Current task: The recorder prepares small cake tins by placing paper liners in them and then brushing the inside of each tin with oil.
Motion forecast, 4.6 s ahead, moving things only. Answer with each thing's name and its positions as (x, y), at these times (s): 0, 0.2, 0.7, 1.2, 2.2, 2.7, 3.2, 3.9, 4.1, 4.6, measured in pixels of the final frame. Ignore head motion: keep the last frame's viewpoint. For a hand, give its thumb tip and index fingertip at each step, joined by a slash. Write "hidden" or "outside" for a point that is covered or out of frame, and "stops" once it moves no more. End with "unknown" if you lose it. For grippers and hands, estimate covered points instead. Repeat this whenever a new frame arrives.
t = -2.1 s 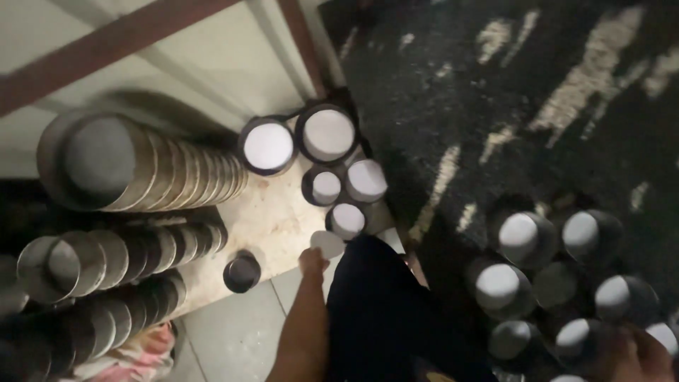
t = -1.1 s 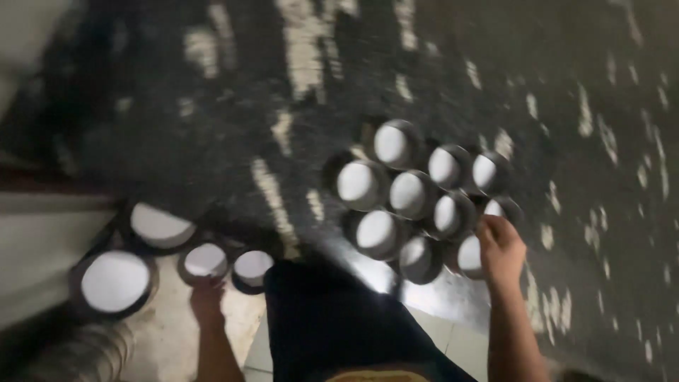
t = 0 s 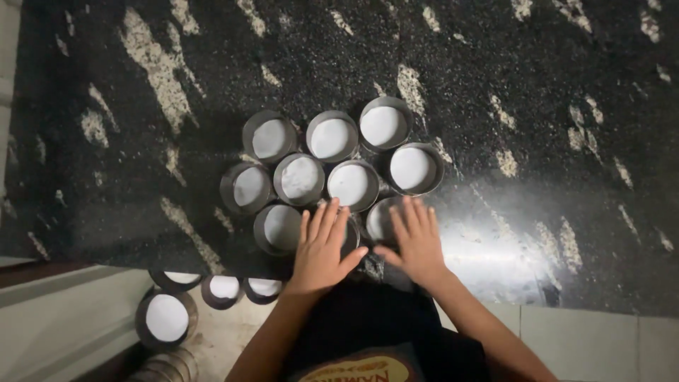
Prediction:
small round metal cake tin: (386, 222) (384, 235) (385, 233) (379, 240) (373, 252) stops
small round metal cake tin: (337, 236) (333, 243) (318, 259) stops
small round metal cake tin: (279, 228) (279, 228) (279, 228) (279, 228) (269, 254) (276, 242) (274, 244) (267, 250) stops
left hand: (362, 252)/(341, 209) (369, 255)/(351, 212) (392, 281)/(391, 241) (390, 276)/(387, 240) (256, 223)/(254, 214) (278, 248)/(275, 238) (276, 246)/(276, 239) (316, 234)/(314, 231) (298, 203)/(297, 196) (282, 187)/(278, 180)
right hand: (389, 239)/(417, 198) (393, 245)/(424, 204) (423, 222)/(413, 218) (434, 214)/(419, 216) (413, 203)/(412, 187) (399, 205)/(396, 187) (402, 204)/(402, 189) (429, 215)/(434, 206) stops

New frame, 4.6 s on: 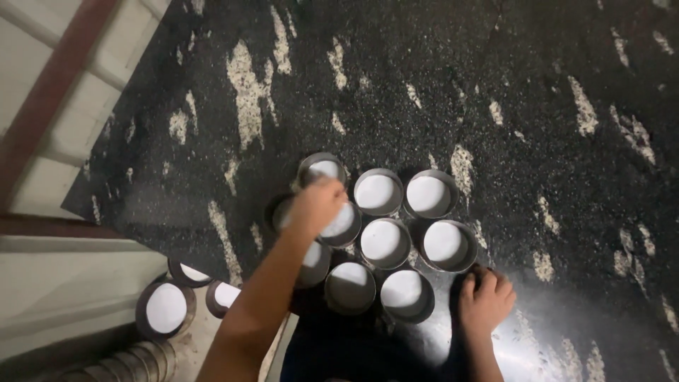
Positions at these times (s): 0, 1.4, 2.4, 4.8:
small round metal cake tin: (406, 296) (406, 296) (391, 288) hidden
left hand: (344, 207)/(342, 199) (422, 205)/(423, 196) (349, 268)/(324, 222) unknown
right hand: (470, 276)/(478, 269) (470, 265)/(480, 264) (377, 280)/(402, 241) unknown

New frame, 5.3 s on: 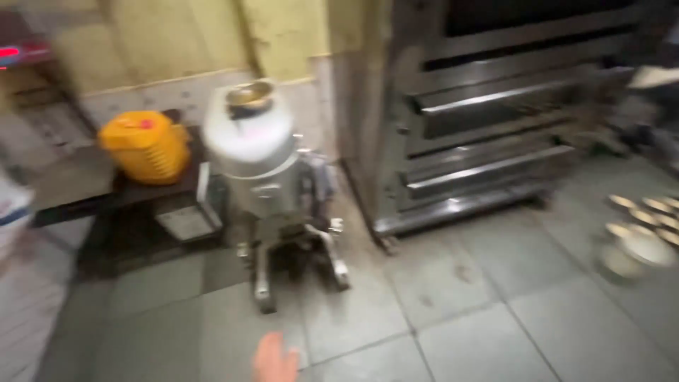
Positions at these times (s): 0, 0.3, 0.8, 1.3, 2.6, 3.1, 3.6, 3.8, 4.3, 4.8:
brass bowl of oil: (249, 98) (249, 98) (249, 98) (354, 166) outside outside outside outside hidden hidden
black-handled pastry brush: (236, 121) (236, 121) (236, 121) (331, 197) outside outside outside hidden outside outside
left hand: (293, 355)/(276, 339) (290, 318)/(286, 311) (314, 243)/(305, 236) (367, 183)/(357, 171) outside outside unknown

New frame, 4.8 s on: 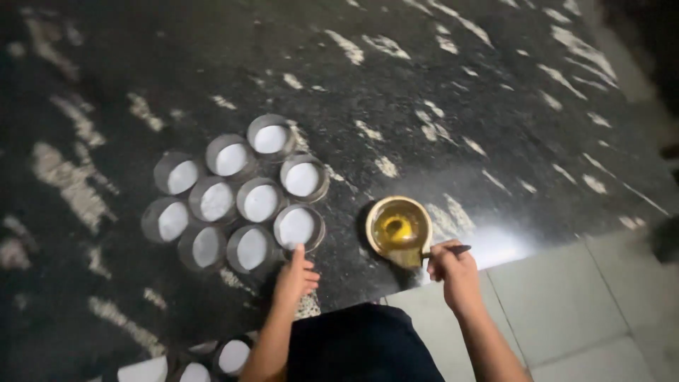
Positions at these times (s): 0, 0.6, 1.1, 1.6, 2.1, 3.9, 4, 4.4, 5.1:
small round metal cake tin: (298, 228) (265, 287) (262, 317) (275, 294) (305, 262) (125, 330) stops
small round metal cake tin: (250, 248) (250, 248) (250, 248) (250, 248) (250, 248) (250, 248) (241, 266) (254, 299) (280, 328)
black-handled pastry brush: (430, 254) (426, 248) (430, 249) (408, 252) (329, 258) (421, 250) stops
left hand: (299, 253)/(312, 270) (243, 279)/(250, 268) (227, 273)/(278, 277) (234, 267)/(289, 254) (286, 254)/(294, 222) unknown
right hand: (430, 258)/(431, 262) (429, 256)/(429, 252) (422, 267)/(426, 258) (410, 270)/(414, 260) (335, 282)/(328, 269) (420, 261)/(423, 254) (421, 262)/(424, 256) (427, 265)/(430, 257) (427, 264)/(428, 259)

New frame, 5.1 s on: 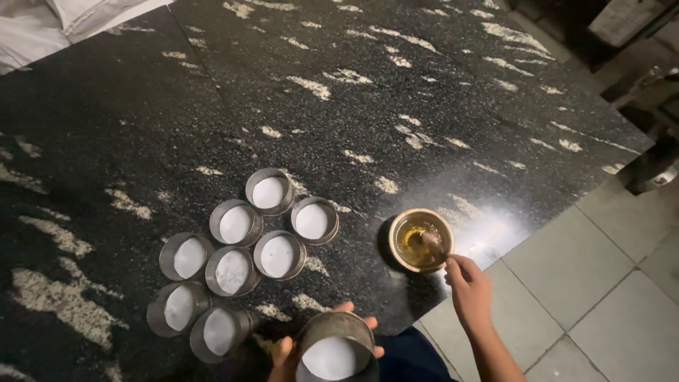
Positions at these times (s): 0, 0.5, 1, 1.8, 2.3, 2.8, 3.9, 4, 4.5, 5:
small round metal cake tin: (336, 350) (310, 300) (320, 291) (282, 306) (253, 362) outside stops
small round metal cake tin: (221, 333) (221, 333) (221, 333) (221, 333) (221, 333) (202, 336) (285, 358) (286, 337) (302, 300) (296, 307)
black-handled pastry brush: (441, 253) (441, 254) (356, 272) (348, 269) (352, 265) (386, 242) (435, 258) (437, 254) (331, 295) (340, 311)
left hand: (277, 328)/(340, 305) (275, 297)/(305, 266) (317, 279)/(310, 246) (288, 292)/(290, 254) (262, 352)/(255, 325) (187, 354)/(190, 366) (244, 329)/(297, 311) (250, 317)/(292, 294) (297, 291)/(298, 256) (283, 306)/(299, 260)
right hand: (450, 262)/(450, 257) (448, 266)/(448, 260) (366, 282)/(360, 276) (365, 262)/(354, 268) (377, 263)/(364, 264) (412, 245)/(399, 242) (446, 272)/(442, 264) (444, 272)/(439, 261) (350, 316)/(339, 295) (354, 298)/(345, 296)

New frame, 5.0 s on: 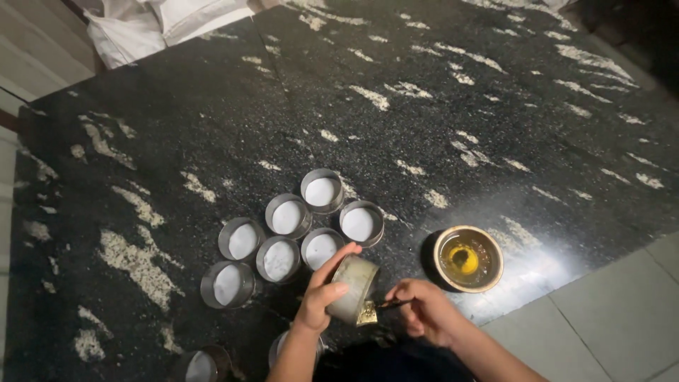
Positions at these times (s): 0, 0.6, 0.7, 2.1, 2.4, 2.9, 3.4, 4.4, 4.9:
small round metal cake tin: (353, 289) (343, 287) (347, 291) (253, 308) stops
small round metal cake tin: (227, 284) (227, 284) (227, 284) (225, 266) (200, 260) (327, 342) (348, 330) (371, 292) (367, 289)
black-handled pastry brush: (386, 307) (381, 284) (378, 310) (514, 267) (505, 270) (496, 270) (483, 276) (399, 302) (390, 288)
left hand: (338, 287)/(356, 248) (322, 270)/(341, 244) (328, 283)/(349, 243) (214, 285)/(215, 292) (184, 285)/(185, 283) (314, 338)/(329, 314) (312, 294)/(361, 281) (359, 295)/(383, 257) (343, 277)/(353, 248)
right hand: (402, 297)/(393, 294) (391, 315)/(383, 296) (391, 302)/(388, 302) (529, 280)/(529, 276) (515, 284)/(517, 283) (512, 286)/(514, 281) (506, 290)/(503, 281) (409, 292)/(407, 312) (393, 328)/(386, 310)

